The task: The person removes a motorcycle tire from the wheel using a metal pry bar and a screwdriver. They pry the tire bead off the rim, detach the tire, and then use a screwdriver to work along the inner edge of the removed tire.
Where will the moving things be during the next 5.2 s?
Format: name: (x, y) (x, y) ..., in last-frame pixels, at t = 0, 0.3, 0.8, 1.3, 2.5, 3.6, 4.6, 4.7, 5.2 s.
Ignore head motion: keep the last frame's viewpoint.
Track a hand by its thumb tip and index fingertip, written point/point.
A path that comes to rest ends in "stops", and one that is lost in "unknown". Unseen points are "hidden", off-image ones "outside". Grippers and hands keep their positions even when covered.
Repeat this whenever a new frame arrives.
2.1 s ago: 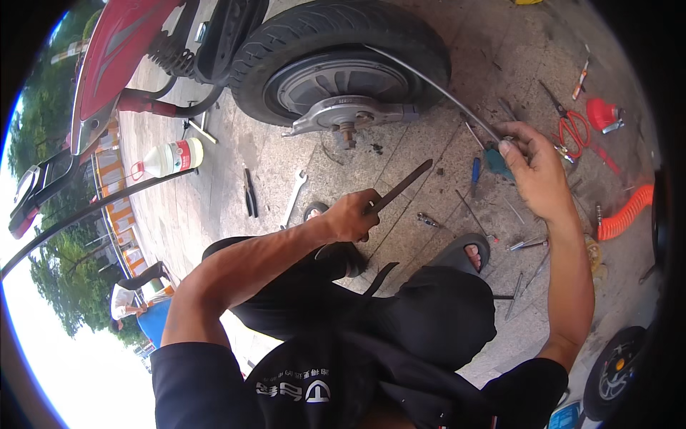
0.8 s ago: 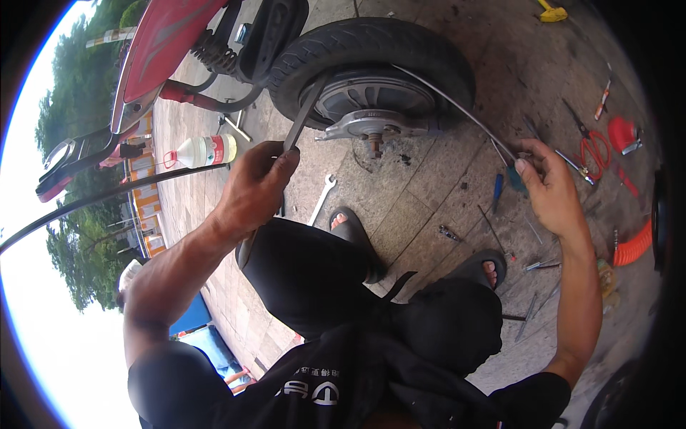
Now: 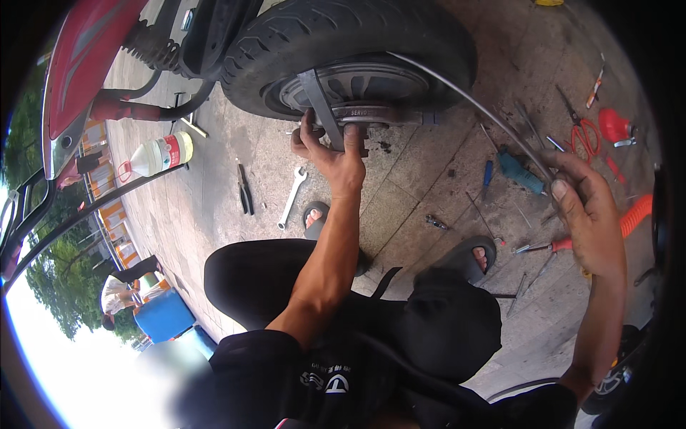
long metal pry bar: (489, 114) (490, 121) (432, 122) (447, 72) (517, 68) (521, 68) (494, 100) (495, 99) (474, 126)
flat metal pry bar: (326, 116) (328, 119) (333, 105) (339, 89) (313, 111) (345, 158) stops
black rubber tire: (348, 56) (348, 56) (348, 56) (348, 56) (348, 56) (374, 44) (380, 38) (381, 40) (375, 43)
wheel rim with hub motor: (352, 94) (352, 94) (352, 94) (352, 94) (352, 94) (386, 75) (392, 66) (392, 66) (381, 72)
left hand: (353, 125)/(303, 114) (356, 132)/(309, 116) (364, 115)/(312, 105) (368, 101)/(311, 100) (342, 106)/(308, 102) (400, 28)/outside (424, 26)/outside (429, 25)/outside (439, 31)/outside
right hand: (552, 186)/(546, 162) (553, 203)/(547, 174) (429, 174)/(430, 165) (472, 120)/(476, 116) (569, 95)/(565, 85) (561, 87)/(559, 79) (535, 136)/(531, 134) (532, 138)/(528, 136) (497, 183)/(490, 173)

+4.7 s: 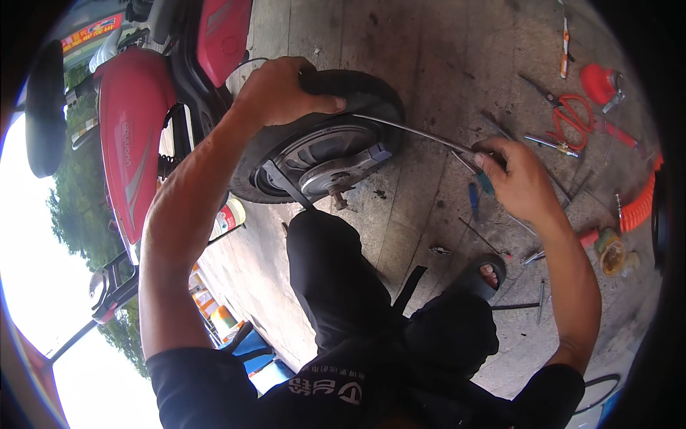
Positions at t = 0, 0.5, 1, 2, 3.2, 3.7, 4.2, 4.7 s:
long metal pry bar: (431, 136) (420, 170) (394, 171) (477, 154) (246, 157) (382, 139) (287, 119) (275, 150)
black rubber tire: (315, 133) (317, 132) (323, 131) (328, 164) (295, 180) (298, 159) (293, 163) (285, 156)
wheel rim with hub motor: (322, 159) (322, 161) (325, 161) (338, 201) (313, 212) (309, 185) (303, 188) (293, 181)
left hand: (338, 108)/(307, 80) (350, 107)/(318, 71) (348, 101)/(319, 66) (352, 153)/(308, 121) (292, 212)/(251, 171) (272, 174)/(243, 139) (268, 179)/(244, 141) (259, 171)/(242, 136)
right hand: (478, 161)/(481, 156) (452, 216)/(450, 206) (407, 218)/(409, 208) (460, 208)/(467, 194) (315, 168)/(277, 133) (489, 157)/(447, 131) (319, 57)/(275, 45) (282, 140)/(280, 118)

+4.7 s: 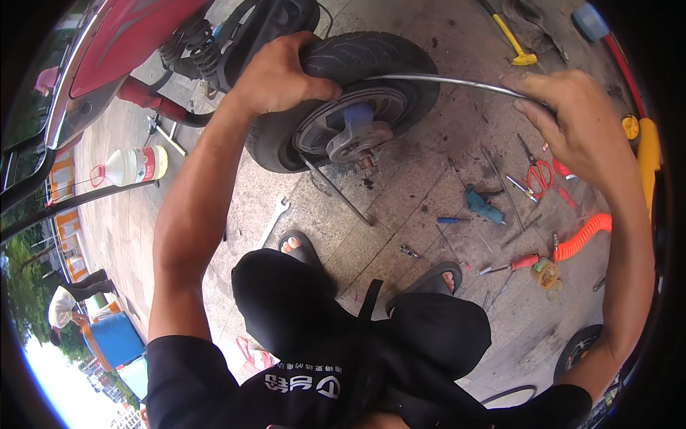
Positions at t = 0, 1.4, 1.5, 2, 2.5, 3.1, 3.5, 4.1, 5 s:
long metal pry bar: (461, 83) (475, 100) (470, 92) (421, 74) (404, 128) (414, 149) (464, 127) (404, 68) (431, 156)
black rubber tire: (343, 97) (349, 101) (350, 100) (347, 108) (351, 104) (349, 109) (362, 125) (359, 115) (333, 123)
wheel rim with hub motor: (349, 124) (353, 120) (354, 119) (354, 124) (355, 122) (351, 126) (367, 144) (359, 135) (332, 144)
left hand: (332, 90)/(317, 48) (334, 84)/(315, 29) (331, 80)/(313, 27) (327, 87)/(305, 38) (344, 82)/(305, 40) (334, 94)/(292, 50) (342, 127)/(321, 58) (362, 85)/(366, 47) (322, 103)/(309, 49)
right hand: (521, 91)/(519, 78) (521, 122)/(516, 110) (518, 114)/(514, 102) (512, 93)/(506, 88) (417, 172)/(416, 170) (430, 181)/(432, 173) (465, 168)/(471, 151) (386, 84)/(395, 59) (463, 179)/(461, 166)

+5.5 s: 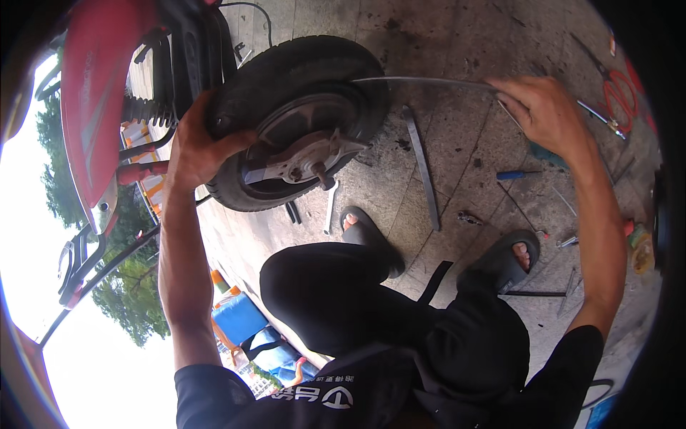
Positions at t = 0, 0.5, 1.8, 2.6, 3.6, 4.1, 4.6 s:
long metal pry bar: (439, 82) (430, 61) (507, 131) (461, 137) (388, 165) (368, 162) (397, 195)
black rubber tire: (296, 120) (297, 117) (320, 147) (307, 203) (299, 211) (291, 215) (282, 193)
wheel rim with hub motor: (302, 144) (304, 142) (322, 188) (307, 166) (299, 171) (286, 172) (279, 150)
left hand: (249, 135)/(227, 93) (251, 133)/(229, 89) (276, 195)/(266, 130) (278, 226)/(251, 192) (283, 225)/(252, 205) (286, 225)/(258, 203) (279, 207)/(261, 172)
right hand: (505, 99)/(492, 81) (493, 63)/(479, 48) (512, 184)/(511, 178) (505, 180)/(507, 160) (411, 136)/(441, 118) (390, 124)/(416, 93) (506, 266)/(496, 216)

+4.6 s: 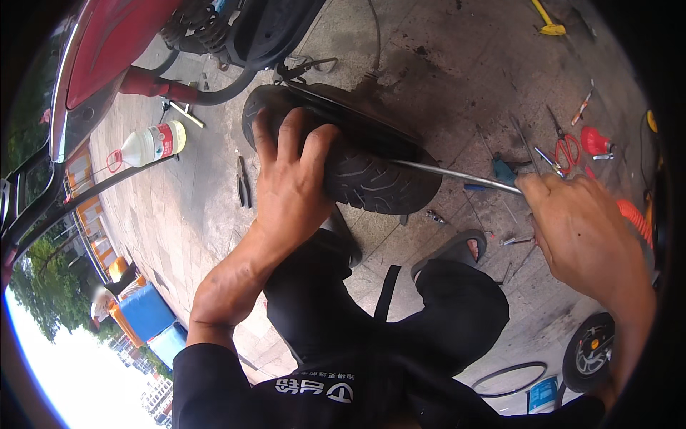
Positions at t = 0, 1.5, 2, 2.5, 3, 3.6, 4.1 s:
long metal pry bar: (472, 178) (454, 160) (504, 107) (428, 94) (423, 103) (424, 83) (492, 78)
black rubber tire: (341, 159) (360, 113) (365, 113) (349, 114) (352, 116) (347, 115) (343, 130)
wheel rim with hub motor: (354, 118) (373, 65) (368, 68) (335, 76) (335, 76) (337, 70) (334, 87)
left hand: (320, 173)/(334, 132) (370, 140)/(381, 90) (358, 137)/(352, 82) (335, 144)/(303, 99) (337, 150)/(310, 103) (370, 153)/(343, 87) (363, 176)/(336, 112)
right hand: (540, 217)/(535, 195) (445, 241)/(449, 222) (519, 170)/(506, 177) (459, 166)/(463, 155) (449, 185)/(454, 168) (447, 174)/(456, 154) (531, 108)/(524, 112)

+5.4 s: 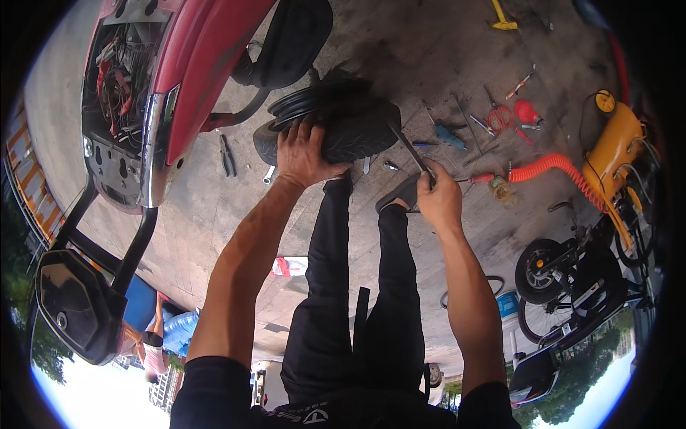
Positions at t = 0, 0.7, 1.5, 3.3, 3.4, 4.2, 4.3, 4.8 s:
long metal pry bar: (412, 150) (429, 95) (422, 97) stops
black rubber tire: (328, 131) (327, 138) (319, 146) (319, 164) (320, 164) (321, 172) (319, 168) (318, 178)
wheel rim with hub motor: (319, 100) (321, 113) (307, 122) (317, 133) (318, 134) (330, 112) (328, 113) (322, 115)
left hand: (346, 165)/(324, 119) (344, 176)/(320, 135) (340, 184)/(324, 145) (290, 156)/(286, 172) (294, 158)/(289, 174) (303, 185)/(297, 196) (298, 181)/(296, 192) (297, 191)/(291, 203)
right hand: (423, 174)/(426, 161) (429, 125)/(439, 125) (330, 131)/(309, 101) (338, 160)/(327, 136) (340, 160)/(329, 136) (351, 132)/(341, 110) (346, 134)/(335, 110) (346, 132)/(328, 105)

